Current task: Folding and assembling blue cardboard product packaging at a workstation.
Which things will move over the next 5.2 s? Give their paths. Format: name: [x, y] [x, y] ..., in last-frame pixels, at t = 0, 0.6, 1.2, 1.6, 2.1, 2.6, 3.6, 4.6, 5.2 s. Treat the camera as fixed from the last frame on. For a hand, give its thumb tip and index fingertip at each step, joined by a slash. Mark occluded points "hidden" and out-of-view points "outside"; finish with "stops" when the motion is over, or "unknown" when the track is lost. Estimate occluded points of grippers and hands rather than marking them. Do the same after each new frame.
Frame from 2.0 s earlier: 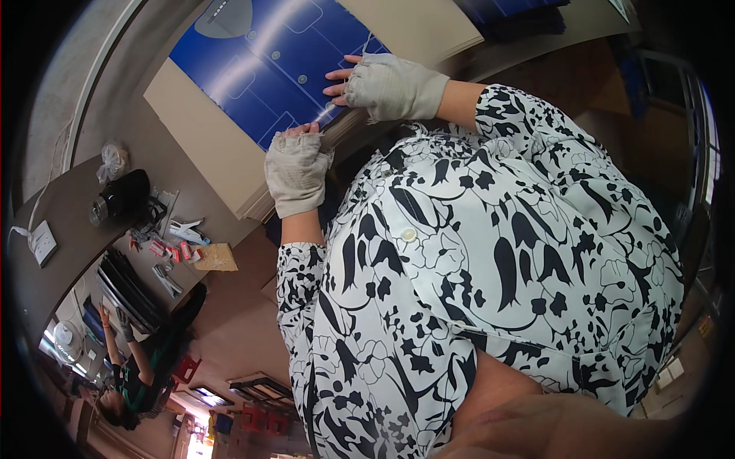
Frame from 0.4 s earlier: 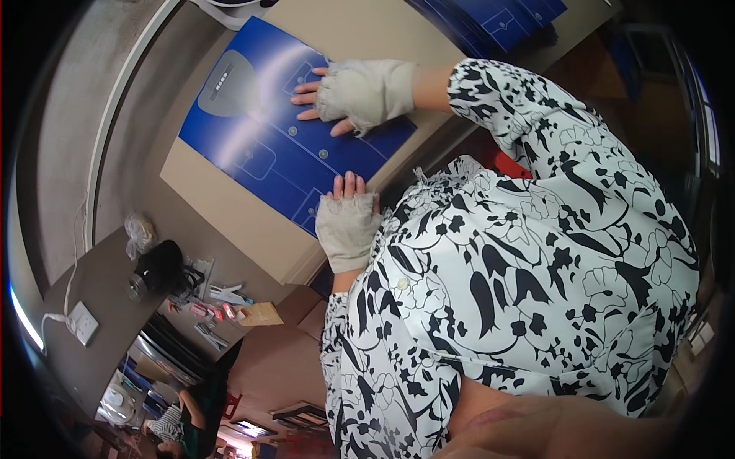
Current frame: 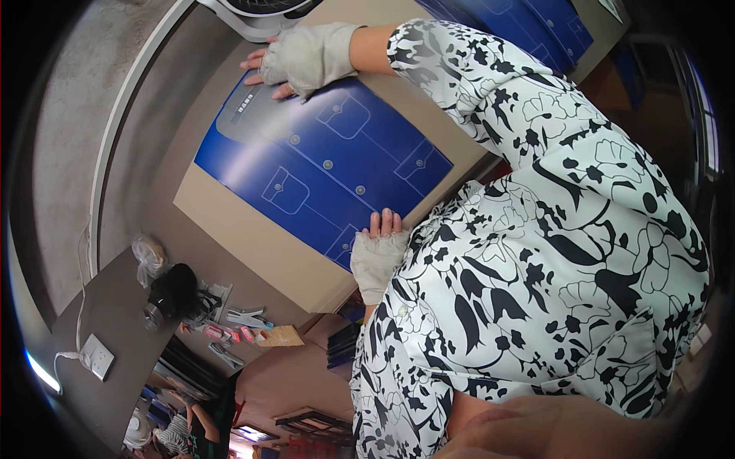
blue shirt-print cardboard package: [319, 161] [323, 164] [286, 161] [297, 164] [315, 155] [317, 153] outside [454, 30] [454, 30]
blue shirt-print cardboard package: [270, 247] [270, 247] [270, 247] [270, 247] [270, 247] [270, 247] [270, 247] [307, 132] [327, 133]
left hand: [358, 234]/[368, 217] [395, 227]/[382, 212] [355, 222]/[345, 207] [239, 169]/[216, 161] [276, 184]/[245, 178] [291, 224]/[268, 229] [295, 179]/[269, 171] [264, 190]/[226, 182] [305, 161]/[262, 142]
right hand: [278, 97]/[250, 83] [343, 162]/[305, 131] [335, 202]/[312, 170] [364, 215]/[339, 176] [361, 197]/[341, 158] [359, 152]/[367, 127] [383, 65]/[384, 36] [330, 154]/[321, 124] [311, 170]/[324, 152]

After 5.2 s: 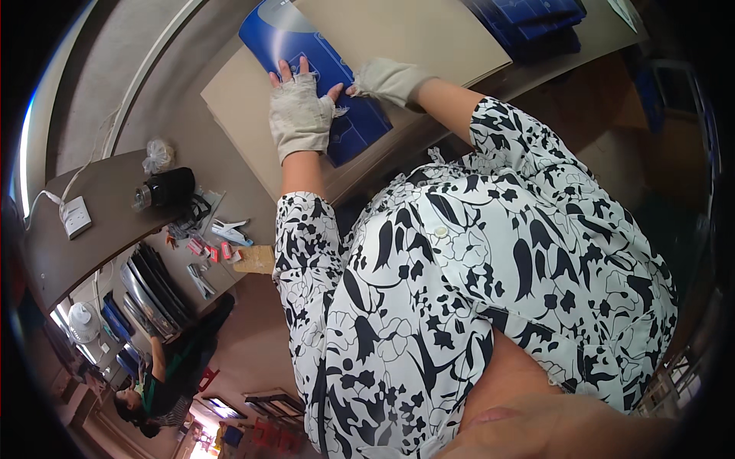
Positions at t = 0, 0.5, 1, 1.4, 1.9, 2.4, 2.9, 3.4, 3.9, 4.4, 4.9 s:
blue shirt-print cardboard package: [373, 63] [365, 55] [388, 55] [387, 54] [391, 52] [392, 45] [374, 60] [394, 60] [389, 77] [385, 62] [383, 61]
left hand: [339, 86]/[300, 57] [302, 61]/[274, 50] [343, 110]/[315, 88] [366, 124]/[328, 94] [364, 125]/[326, 96] [362, 125]/[333, 95] [306, 84]/[277, 71] [249, 35]/[209, 31] [322, 128]/[294, 107] [284, 107]/[253, 106] [302, 122]/[270, 107]
right hand: [342, 97]/[358, 85] [344, 101]/[358, 91] [346, 98]/[351, 91] [346, 90]/[354, 82] [348, 94]/[352, 88] [357, 107]/[348, 77] [364, 136]/[355, 101] [372, 173]/[368, 128] [370, 147]/[365, 107] [356, 136]/[350, 97] [450, 47]/[472, 41]

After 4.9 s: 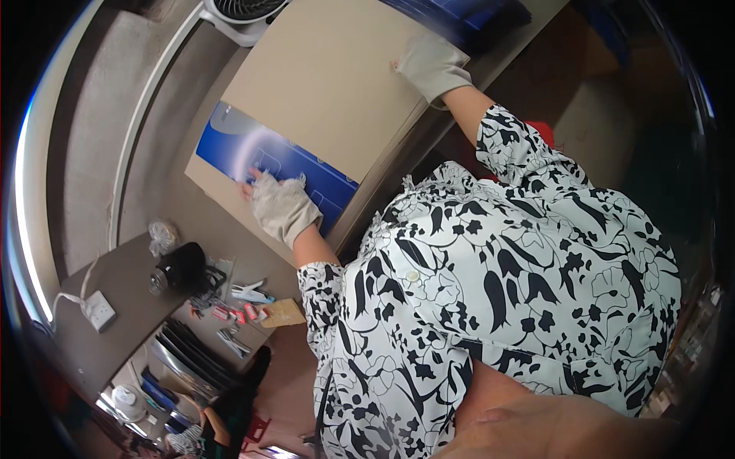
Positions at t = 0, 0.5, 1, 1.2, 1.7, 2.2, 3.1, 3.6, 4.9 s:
blue shirt-print cardboard package: [322, 115] [331, 126] [304, 136] [305, 136] [300, 136] [301, 137] [299, 137] [296, 140] [304, 134]
left hand: [280, 178]/[246, 172] [292, 164]/[266, 160] [293, 161]/[265, 157] [292, 161]/[265, 157] [289, 164]/[263, 158] [327, 179]/[283, 160] [346, 209]/[338, 186] [338, 197]/[311, 152] [354, 221]/[349, 192]
right hand: [396, 63]/[416, 47] [422, 70]/[411, 51] [350, 168]/[333, 135] [340, 153]/[328, 97] [336, 157]/[312, 101] [336, 154]/[317, 98] [334, 149]/[310, 98] [330, 149]/[309, 100] [341, 150]/[321, 109]

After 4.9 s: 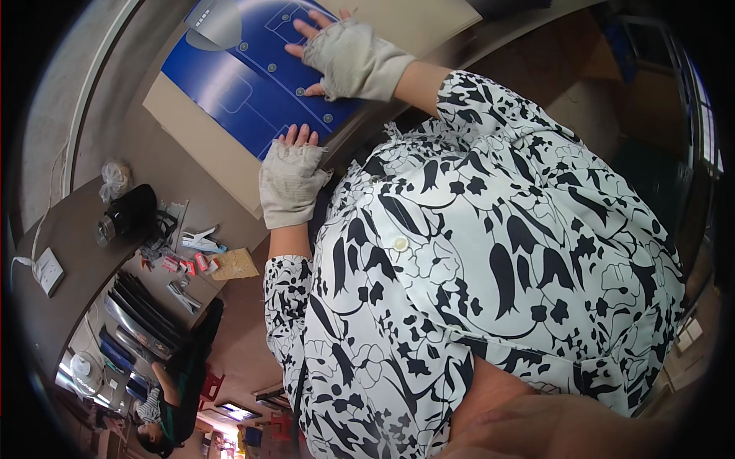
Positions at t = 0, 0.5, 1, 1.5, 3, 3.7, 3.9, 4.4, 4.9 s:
blue shirt-print cardboard package: [273, 69] [269, 75] [271, 80] [295, 91] [288, 77] [285, 98] [300, 105] [300, 128] [297, 116]
left hand: [318, 169]/[316, 136] [317, 171]/[314, 141] [271, 127]/[247, 109] [220, 77]/[192, 65] [314, 88]/[298, 78] [318, 122]/[284, 100] [331, 135]/[296, 110] [330, 145]/[294, 120] [330, 132]/[297, 111]
right hand: [312, 89]/[296, 43] [309, 108]/[289, 83] [304, 128]/[285, 92] unknown

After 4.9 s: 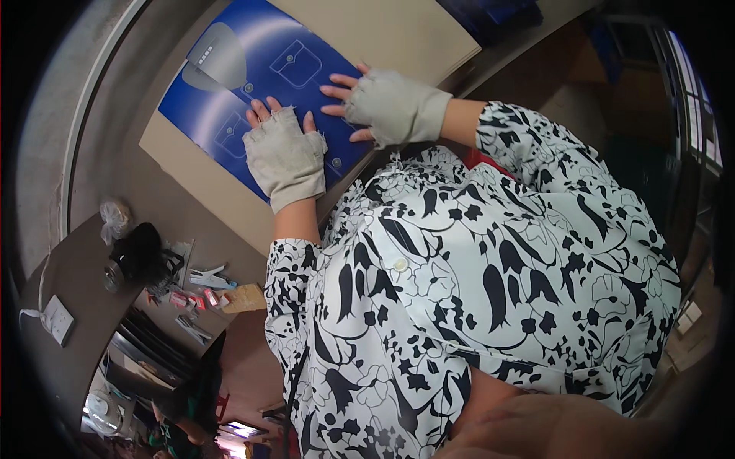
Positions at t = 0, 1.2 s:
left hand: [306, 115]/[270, 99] [310, 190]/[293, 158]
right hand: [355, 140]/[327, 106] [350, 150]/[309, 116]

